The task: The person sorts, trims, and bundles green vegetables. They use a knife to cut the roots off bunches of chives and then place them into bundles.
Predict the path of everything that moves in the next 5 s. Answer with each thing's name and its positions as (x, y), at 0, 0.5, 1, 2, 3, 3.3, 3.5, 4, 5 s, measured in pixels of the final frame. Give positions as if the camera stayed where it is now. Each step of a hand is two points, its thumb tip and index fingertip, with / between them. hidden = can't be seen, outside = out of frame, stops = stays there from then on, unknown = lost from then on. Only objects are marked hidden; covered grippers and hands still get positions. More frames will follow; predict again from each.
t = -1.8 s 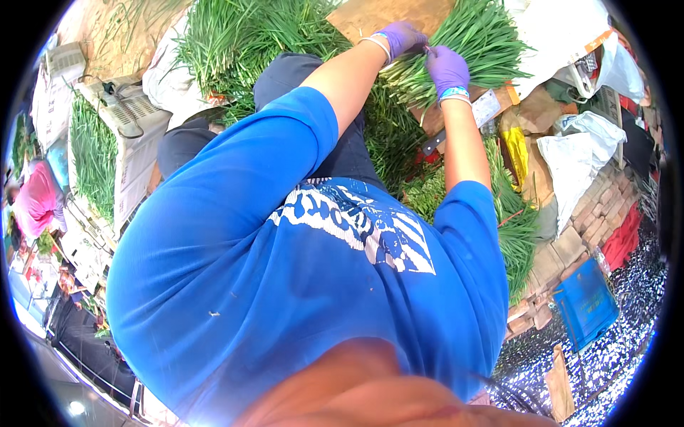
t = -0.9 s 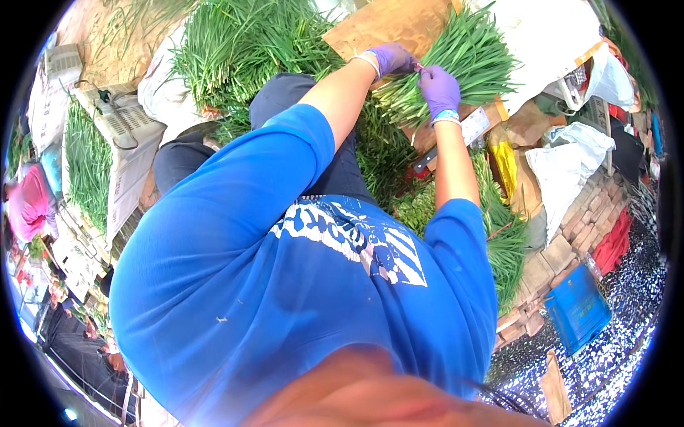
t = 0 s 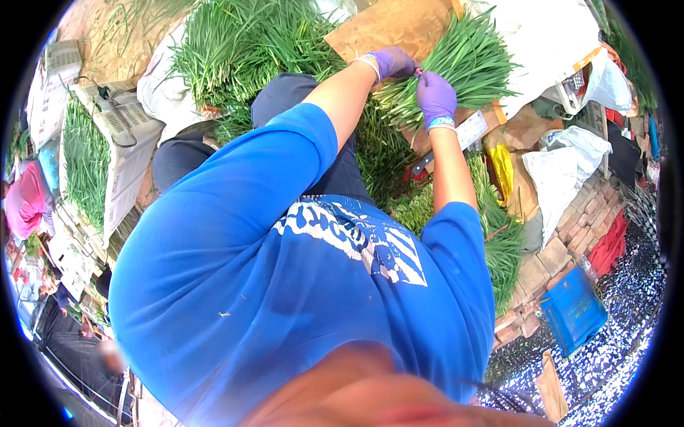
bunch of green chives with red tie: (455, 67) (458, 69) (454, 62) (448, 72) (449, 60) (411, 64) (384, 77) (584, 12) (481, 59)
left hand: (409, 75)/(407, 75) (424, 70)/(420, 66) (423, 51)/(420, 51) (392, 98)/(394, 95) (362, 122)/(361, 101) (404, 103)/(409, 97) (397, 95)/(405, 90) (494, 62)/(510, 5) (431, 93)/(441, 68)
right hand: (424, 77)/(425, 79) (435, 73)/(433, 70) (408, 70)/(457, 99) (422, 93)/(441, 89) (427, 84)/(439, 79) (402, 103)/(416, 83) (414, 83)/(402, 78) (503, 41)/(527, 27) (444, 88)/(458, 73)

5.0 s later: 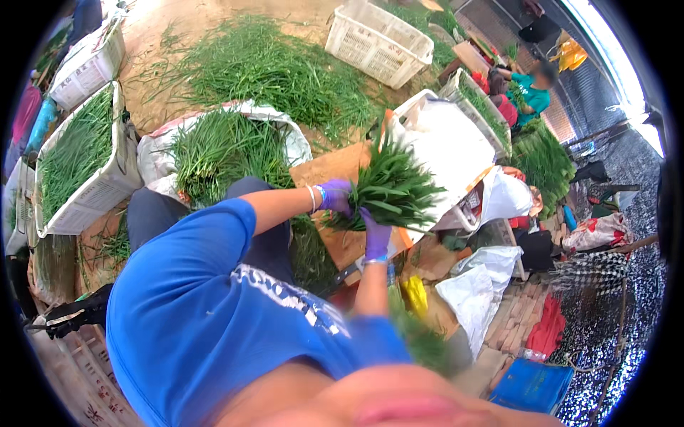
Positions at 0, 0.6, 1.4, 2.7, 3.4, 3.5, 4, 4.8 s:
bunch of green chives with red tie: (387, 190) (394, 200) (380, 195) (371, 213) (375, 211) (388, 210) (389, 214) (362, 220)
left hand: (350, 218)/(359, 202) (361, 213)/(366, 198) (366, 214)/(372, 196) (170, 149)/(158, 104) (209, 139)/(225, 122) (209, 174)/(223, 160) (177, 190)/(190, 182) (306, 166)/(310, 151)
right hand: (359, 212)/(370, 203) (373, 212)/(388, 204) (372, 212)/(389, 202) (401, 198)/(413, 202) (417, 191)/(431, 192) (429, 185)/(440, 188) (423, 187)/(432, 194) (457, 241)/(454, 236)

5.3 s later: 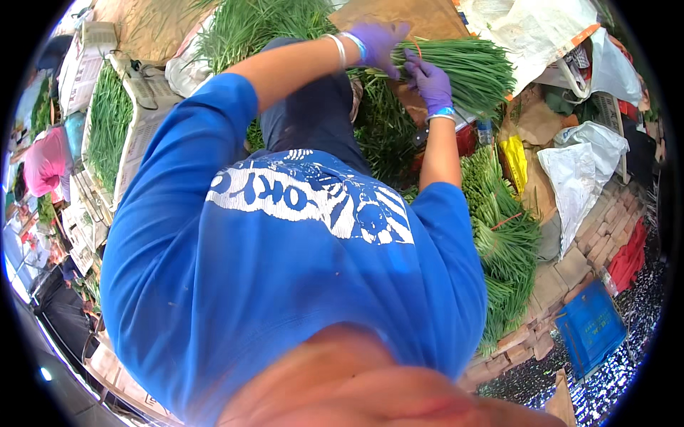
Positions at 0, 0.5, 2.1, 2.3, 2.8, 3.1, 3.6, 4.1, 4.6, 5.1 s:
bunch of green chives with red tie: (449, 66) (446, 60) (434, 85) (422, 53) (408, 8) (389, 20) (364, 34) (302, 78) (150, 270) (150, 270)
left hand: (396, 71)/(409, 29) (401, 74)/(409, 39) (406, 90)/outside (469, 122)/(522, 40) (463, 64)/(491, 66) (423, 62)/(456, 42) (305, 7)/outside unknown
right hand: (412, 69)/(411, 60) (431, 77)/(414, 89) (415, 88)/(446, 54) (418, 77)/(454, 39) (534, 165)/(553, 151) unknown

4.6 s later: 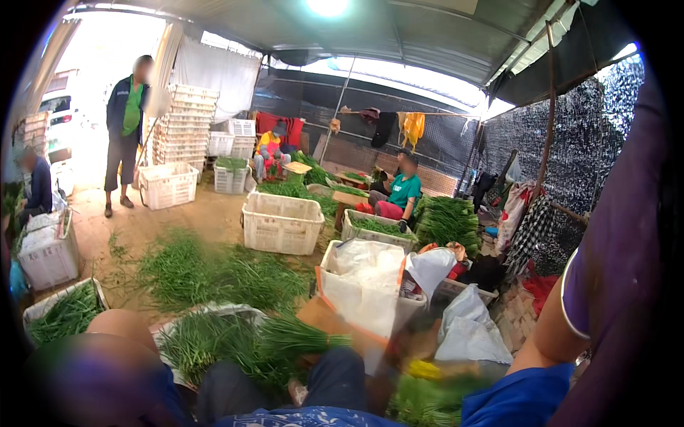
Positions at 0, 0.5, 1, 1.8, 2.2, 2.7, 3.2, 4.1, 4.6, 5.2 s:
bunch of green chives with red tie: (299, 336) (299, 336) (299, 336) (296, 348) (291, 354) (286, 356) (292, 347) (288, 357) (297, 349) (308, 334)
left hand: (269, 306)/(310, 274) (228, 311)/(249, 291) (198, 332)/(225, 311) (326, 366)/(334, 341) (321, 362)/(321, 341) (317, 360)/(321, 347) (322, 357)/(326, 337) (331, 372)/(331, 366) (329, 362)/(332, 346) (328, 347)/(327, 334)
right hand: (523, 91)/(560, 14) (487, 162)/(548, 69) (456, 300)/(506, 245) (337, 358)/(354, 336) (323, 358)/(335, 338) (319, 344)/(328, 350) (343, 330)/(329, 336) (351, 333)/(343, 342) (380, 371)/(394, 371) (360, 393)/(367, 393)

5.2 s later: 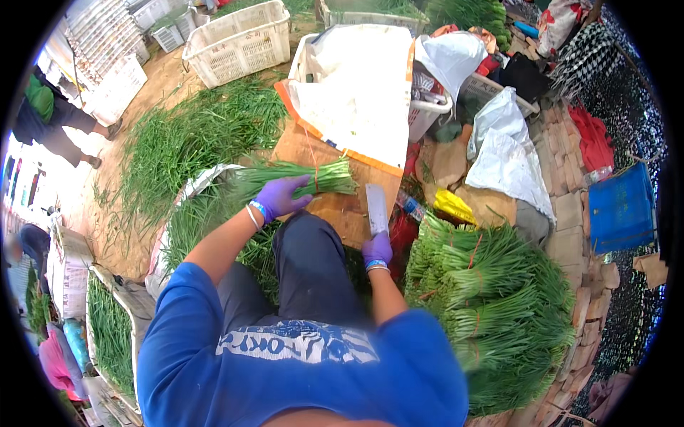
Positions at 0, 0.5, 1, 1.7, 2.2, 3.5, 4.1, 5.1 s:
bunch of green chives with red tie: (286, 181) (286, 186) (281, 195) (282, 196) (284, 194) (286, 207) (299, 201) (404, 213)
steel cleaver with black handle: (376, 216) (374, 196) (354, 174) (352, 187) (345, 183) (345, 207) stops
left hand: (310, 201)/(307, 178) (337, 200)/(334, 153) (336, 203)/(330, 178) (336, 197)/(334, 189) (334, 201)/(332, 191) (296, 226)/(284, 176) (400, 426)/(445, 355) (274, 328)/(280, 278)
right hand: (371, 239)/(380, 236) (376, 223)/(370, 226) (363, 203)/(365, 207) (358, 213)/(360, 220) (347, 218)/(349, 220) (290, 235)/(302, 194) (328, 241)/(342, 198) (436, 241)/(465, 182)

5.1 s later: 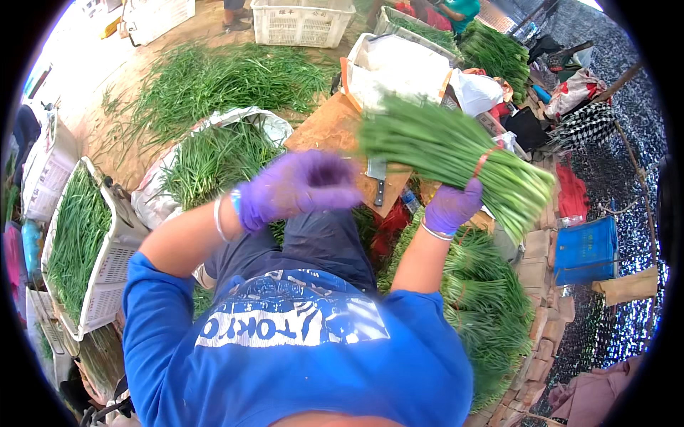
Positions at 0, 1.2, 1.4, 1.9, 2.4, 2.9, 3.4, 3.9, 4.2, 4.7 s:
bunch of green chives with red tie: (454, 155) (291, 165) (291, 178) (286, 169) (296, 180) (315, 188) (323, 186) (274, 151) (241, 114) (365, 137)
left hand: (350, 205)/(362, 169) (282, 184)/(286, 173) (284, 192)/(285, 180) (279, 172)/(274, 158) (292, 177)/(293, 162) (308, 187)/(311, 173) (318, 186)/(320, 172) (259, 149)/(256, 149) (282, 158)/(267, 146) (314, 197)/(306, 155)
right hand: (476, 170)/(492, 149) (312, 170)/(315, 161) (315, 179)/(318, 171) (295, 187)/(303, 170) (314, 134)/(314, 110) (310, 141)/(309, 134) (314, 124)/(312, 110) (401, 119)/(418, 102) (289, 197)/(311, 158) (347, 163)/(348, 153)

